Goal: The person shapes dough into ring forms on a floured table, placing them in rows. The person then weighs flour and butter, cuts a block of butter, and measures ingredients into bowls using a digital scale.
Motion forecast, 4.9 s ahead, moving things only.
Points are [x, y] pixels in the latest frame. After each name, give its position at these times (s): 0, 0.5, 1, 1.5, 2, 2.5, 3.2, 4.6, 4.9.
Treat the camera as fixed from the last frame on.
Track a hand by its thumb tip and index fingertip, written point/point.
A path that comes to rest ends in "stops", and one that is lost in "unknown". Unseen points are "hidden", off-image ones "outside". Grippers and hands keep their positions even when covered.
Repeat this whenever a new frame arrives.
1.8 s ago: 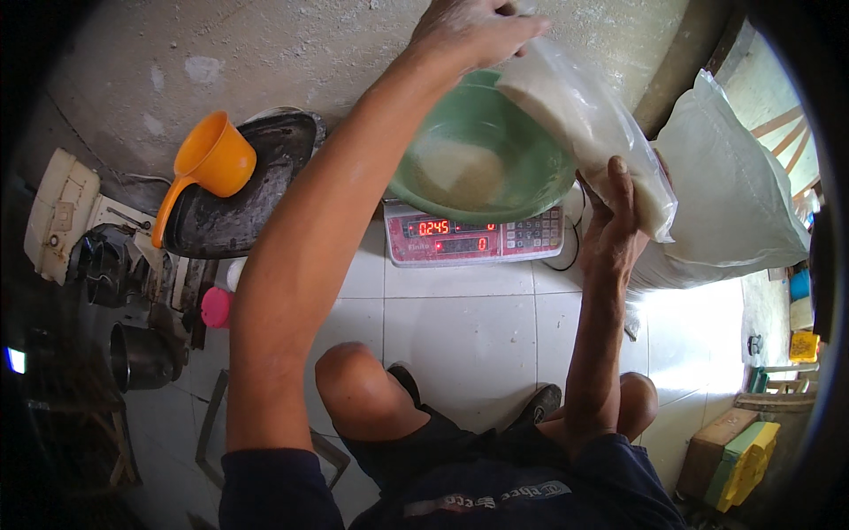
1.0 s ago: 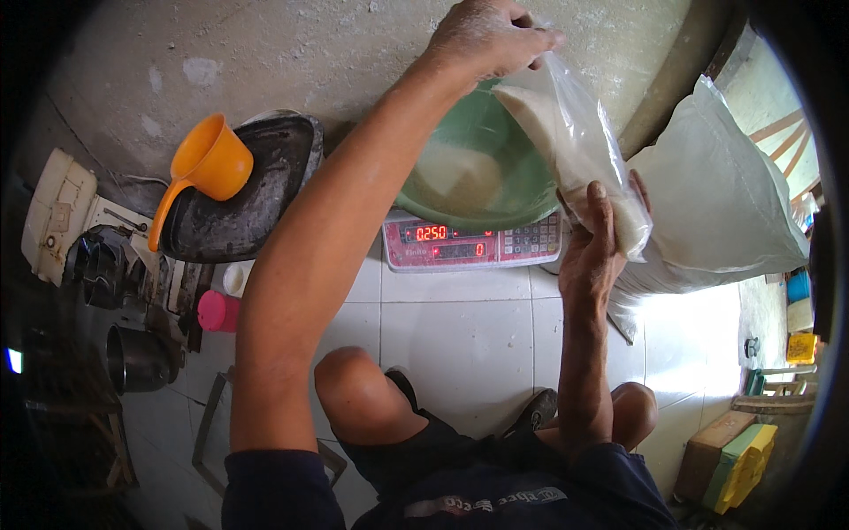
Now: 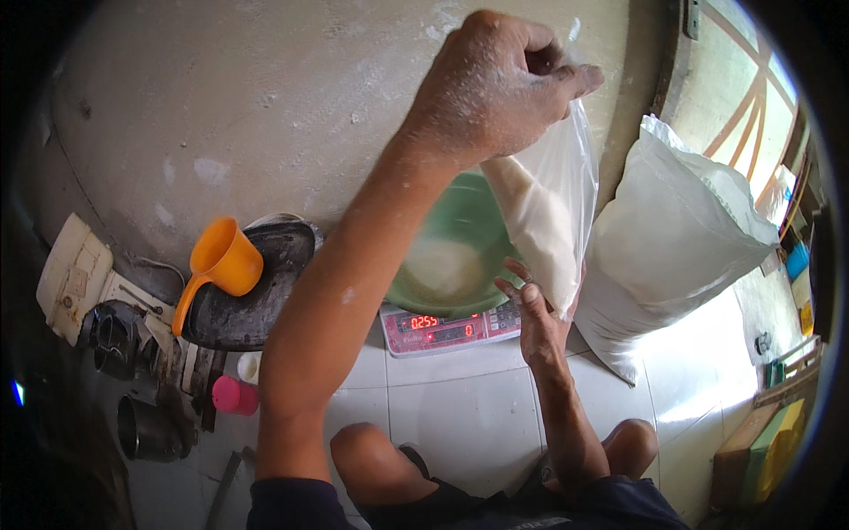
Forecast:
clear plastic bag of white granules: [547, 209] [516, 389] [466, 375] [467, 373] [443, 369] stops
left hand: [593, 83]/[554, 93] [535, 359]/[524, 350] [466, 370]/[469, 362] [465, 368]/[464, 362] [435, 364]/[426, 354] [436, 403]/[431, 397] [719, 344]/[702, 349] [690, 523]/[671, 529] unknown
right hand: [526, 285]/[565, 239] [503, 419]/[522, 400] [539, 320]/[543, 310] [543, 324]/[543, 315] [463, 363]/[469, 362] [610, 443]/[602, 453] unknown

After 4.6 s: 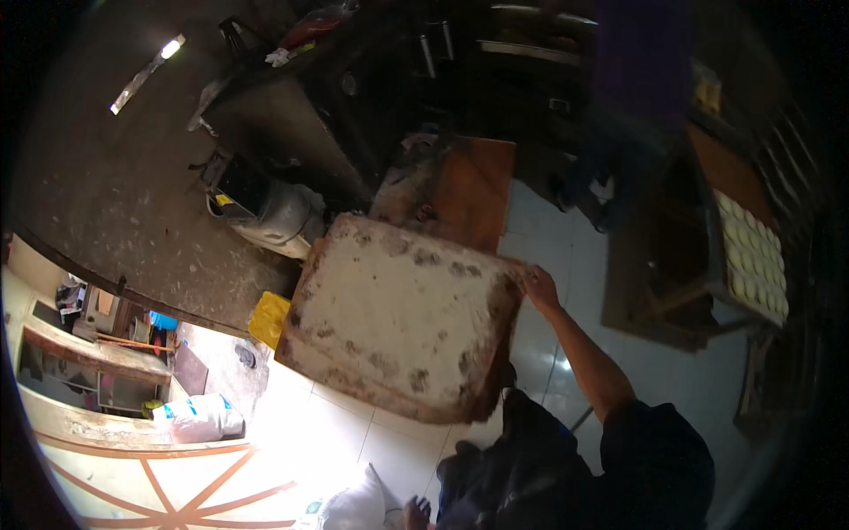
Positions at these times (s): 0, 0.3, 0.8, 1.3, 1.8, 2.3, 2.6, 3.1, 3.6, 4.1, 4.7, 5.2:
long knife with frayed handle: hidden hidden hidden [392, 182] [298, 398] [277, 358] [286, 353] [290, 364] [304, 349] [299, 365] [270, 375] [285, 353]
left hand: [408, 494]/[412, 486] [413, 447]/[414, 447] [423, 469]/[423, 470] [468, 527]/[471, 526] [322, 485]/[328, 485] [268, 456]/[262, 440] [254, 459]/[253, 440] [259, 462]/[257, 444] [273, 469]/[269, 450] [252, 439]/[251, 423] [248, 423]/[251, 417] [277, 349]/[289, 354]
right hand: [527, 279]/[526, 280] [436, 183]/[430, 175] [433, 170]/[433, 165] [398, 240]/[400, 247] [303, 412]/[307, 425] [272, 365]/[273, 371] [279, 356]/[281, 364] [288, 372]/[294, 372] [305, 356]/[312, 354] [293, 374]/[292, 378] [262, 384]/[267, 384] [283, 360]/[287, 355]

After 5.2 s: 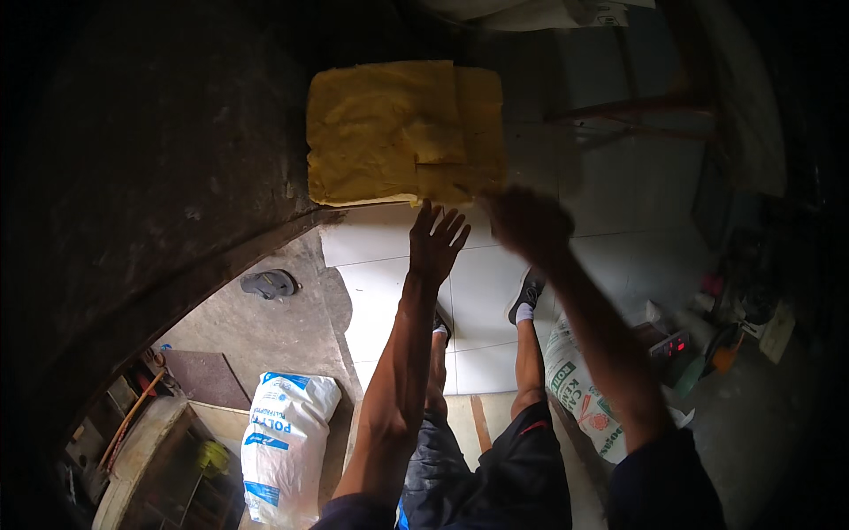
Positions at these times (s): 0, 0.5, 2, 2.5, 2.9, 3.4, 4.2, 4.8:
long knife with frayed handle: [478, 197] [475, 303] [395, 176] [444, 177] [519, 253] [694, 427] [684, 426] [710, 419]
cut cube of butter: [442, 183] [445, 245] [348, 183] [314, 224] [572, 272] [729, 314] [676, 376] [679, 377]
left hand: [425, 208]/[441, 205] [439, 242]/[446, 228] [334, 180]/[353, 158] [291, 226]/[317, 201] [447, 222]/[457, 214] [733, 315]/[727, 299] [675, 375]/[675, 371] [731, 306]/[732, 302]
right hand: [488, 217]/[482, 200] [493, 353]/[494, 322] [433, 204]/[429, 225] [455, 177]/[449, 191] [534, 294]/[536, 274] [680, 447]/[670, 448] [705, 419]/[703, 404] [727, 403]/[723, 397]

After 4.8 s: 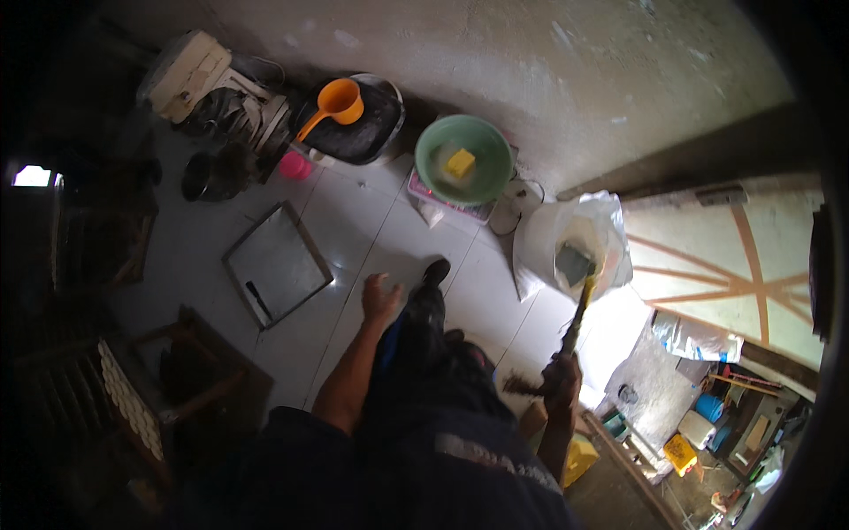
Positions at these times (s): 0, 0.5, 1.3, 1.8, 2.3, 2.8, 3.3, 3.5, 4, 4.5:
long knife with frayed handle: [577, 321] [557, 412] [528, 483] [558, 482] [562, 476] [553, 463] [557, 487] [562, 481] hidden hidden
small slice of butter: [544, 432] [544, 432] [544, 432] [544, 432] [534, 429] [530, 425] [535, 426] [546, 417] [532, 298] [447, 156]
left hand: [402, 287]/[385, 274] [307, 294]/[307, 297] [392, 251]/[388, 251] [562, 387]/[557, 381] [566, 456]/[562, 454] [562, 458]/[560, 449] [568, 458]/[565, 456] [579, 450]/[576, 451] [580, 344]/[577, 336] [475, 157]/[465, 152]
right hand: [564, 356]/[560, 354] [556, 410]/[555, 413] [521, 470]/[520, 462] [550, 475]/[543, 471] [552, 475]/[548, 477] [547, 464]/[543, 467] [554, 489]/[552, 491] [554, 487]/[555, 488] [569, 454]/[575, 451] [566, 418]/[569, 414]

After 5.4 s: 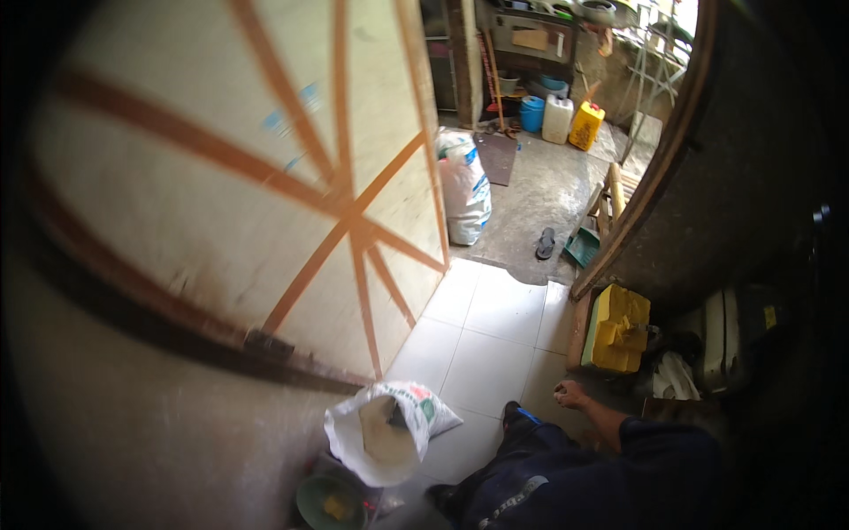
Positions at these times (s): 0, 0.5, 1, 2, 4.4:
left hand: [407, 471]/[404, 469] [442, 368]/[435, 368] [465, 208]/[462, 210] [415, 133]/[414, 139] [331, 82]/[332, 86]
right hand: [557, 395]/[557, 390] [567, 317]/[566, 315] [595, 297]/[592, 302] [553, 141]/[554, 146] [401, 78]/[401, 82]

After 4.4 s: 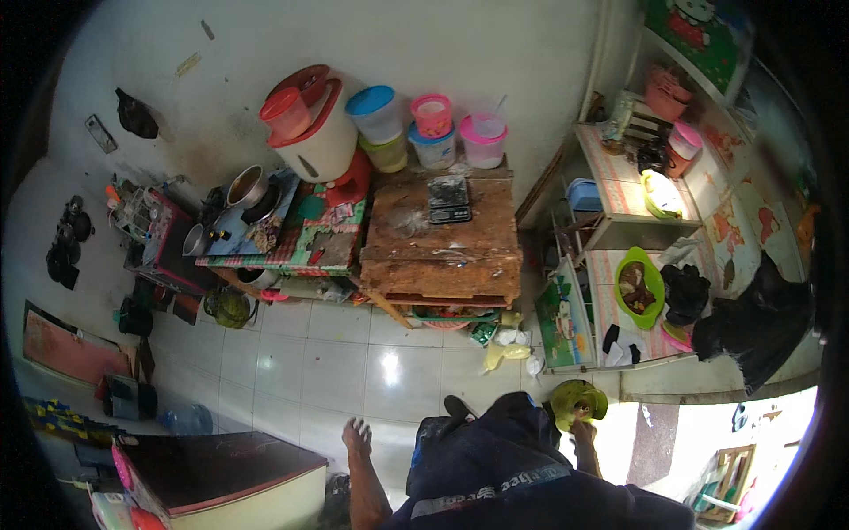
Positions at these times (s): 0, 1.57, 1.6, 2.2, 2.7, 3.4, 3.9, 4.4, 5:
large translucent plastic tub: [379, 122] [379, 122] [379, 122] [379, 131] [363, 259] stops
ribbed blue round lid: [370, 101] [370, 101] [370, 101] [374, 108] [354, 247] [360, 249] [365, 249] [348, 225] [323, 224]
left hand: [349, 420]/[354, 417] [297, 390]/[304, 392] [297, 390]/[304, 392] [349, 427]/[358, 428] [316, 427]/[323, 425] [318, 324]/[325, 322] [316, 387]/[324, 386] [320, 397]/[327, 396] [332, 404]/[338, 405]
right hand: [577, 418]/[575, 423] [401, 162]/[418, 156] [399, 150]/[418, 144] [403, 119]/[410, 118] [383, 256]/[390, 252] [389, 255]/[397, 238] [358, 285]/[361, 278] [349, 243]/[346, 230] [320, 233]/[316, 223]

